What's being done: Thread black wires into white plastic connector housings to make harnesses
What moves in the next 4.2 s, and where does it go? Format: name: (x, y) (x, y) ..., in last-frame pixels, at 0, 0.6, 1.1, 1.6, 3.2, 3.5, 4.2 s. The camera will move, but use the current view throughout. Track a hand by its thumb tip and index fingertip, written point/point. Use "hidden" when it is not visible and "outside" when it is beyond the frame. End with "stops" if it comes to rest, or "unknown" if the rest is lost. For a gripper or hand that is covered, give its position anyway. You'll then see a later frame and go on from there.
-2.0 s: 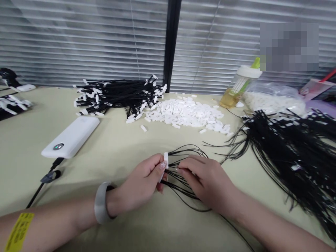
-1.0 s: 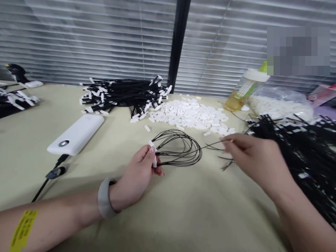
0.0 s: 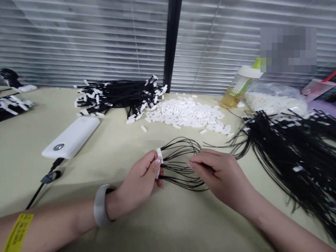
looped black wire harness with white connectors: (180, 165) (181, 167) (182, 168) (182, 175) hidden hidden hidden
left hand: (162, 158)/(161, 170) (163, 159)/(161, 173) (164, 161)/(162, 173) (168, 169)/(166, 180) (75, 97)/(78, 97) unknown
right hand: (193, 164)/(189, 170) (193, 166)/(194, 176) (192, 165)/(195, 177) (185, 170)/(187, 180) (191, 103)/(191, 96) (246, 121)/(248, 119) (260, 143)/(256, 131)

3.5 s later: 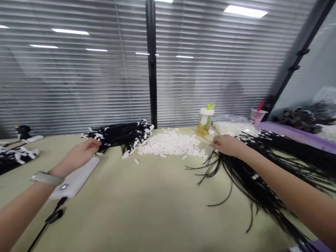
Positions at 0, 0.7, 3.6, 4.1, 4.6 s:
bunch of black wires with white connectors: hidden hidden (231, 73) (202, 107) (205, 125)
right hand: (210, 145)/(212, 144) (229, 161)/(225, 152) outside unknown

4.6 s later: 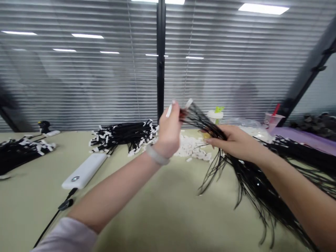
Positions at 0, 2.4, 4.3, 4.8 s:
bunch of black wires with white connectors: (210, 128) (175, 177) stops
right hand: (203, 140)/(199, 135) (207, 168)/(199, 163) unknown

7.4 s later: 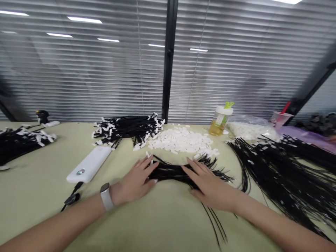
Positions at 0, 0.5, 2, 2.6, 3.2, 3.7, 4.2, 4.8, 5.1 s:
bunch of black wires with white connectors: (176, 172) (188, 172) stops
pile of white plastic connectors: (183, 141) (183, 141) (180, 146) stops
black wire set with white connector: hidden hidden hidden hidden (184, 138) (208, 184) (203, 203) (201, 201) (193, 200)
white plastic connector housing: hidden hidden hidden hidden hidden hidden hidden (173, 167) (176, 174)
left hand: (156, 180)/(160, 164) (155, 174)/(156, 161) (169, 155)/(169, 149) (155, 166)/(155, 165) (171, 137)/(171, 134) (171, 170)/(168, 174) (173, 194)/(170, 201) (174, 194)/(172, 202) (175, 196)/(175, 200)
right hand: (194, 193)/(183, 168) (221, 169)/(215, 157) (186, 146)/(184, 143) (167, 159)/(166, 156) (186, 151)/(186, 154) (221, 139)/(217, 127) (163, 163)/(162, 158) (178, 162)/(179, 168) (176, 180)/(172, 165)

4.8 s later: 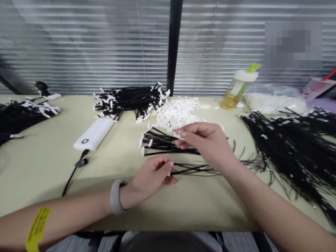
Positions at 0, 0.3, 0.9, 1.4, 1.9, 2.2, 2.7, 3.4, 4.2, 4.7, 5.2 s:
black wire set with white connector: (205, 169) (196, 168) (192, 171) (197, 166) (198, 165) (198, 166) (191, 169) (192, 174) (202, 163) (199, 167) (194, 175)
white plastic connector housing: (177, 135) (179, 144) (176, 156) (175, 158) (175, 153) (175, 154) (171, 153) (172, 156) (169, 150) (167, 153) (168, 161)
left hand: (176, 162)/(174, 168) (178, 163)/(177, 167) (180, 171)/(177, 170) (177, 168)/(173, 171) (174, 161)/(173, 165) (174, 161)/(173, 164) (172, 159)/(169, 163) (173, 163)/(170, 167) (171, 155)/(168, 162) (168, 157)/(166, 164) (169, 167)/(167, 174)
right hand: (183, 130)/(183, 137) (179, 149)/(176, 134) (174, 159)/(174, 157) (173, 160)/(172, 159) (174, 156)/(175, 152) (174, 155)/(173, 153) (178, 161)/(187, 171) (179, 164)/(182, 173) unknown

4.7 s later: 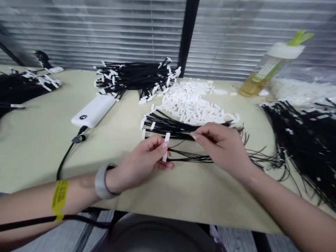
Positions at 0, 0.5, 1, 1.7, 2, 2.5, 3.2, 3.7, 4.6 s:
black wire set with white connector: (205, 157) (197, 165) (194, 167) (195, 171) (194, 170) (190, 167) (196, 168) (191, 169) (206, 160)
white plastic connector housing: (167, 139) (169, 147) (169, 148) (172, 154) (173, 151) (172, 148) (168, 147) (171, 150) (167, 144)
left hand: (169, 143)/(166, 151) (169, 154)/(166, 162) (170, 156)/(166, 164) (176, 162)/(174, 173) (174, 159)/(174, 167) (173, 153)/(174, 160) (172, 151)/(169, 161) (173, 153)/(168, 165) (168, 147)/(167, 158)
right hand: (193, 136)/(193, 140) (189, 148)/(186, 152) (186, 149)/(181, 153) (184, 150)/(192, 163) (185, 149)/(187, 159) (187, 150)/(186, 158) (190, 149)/(190, 148) (186, 165)/(187, 174) (289, 94)/(289, 69)

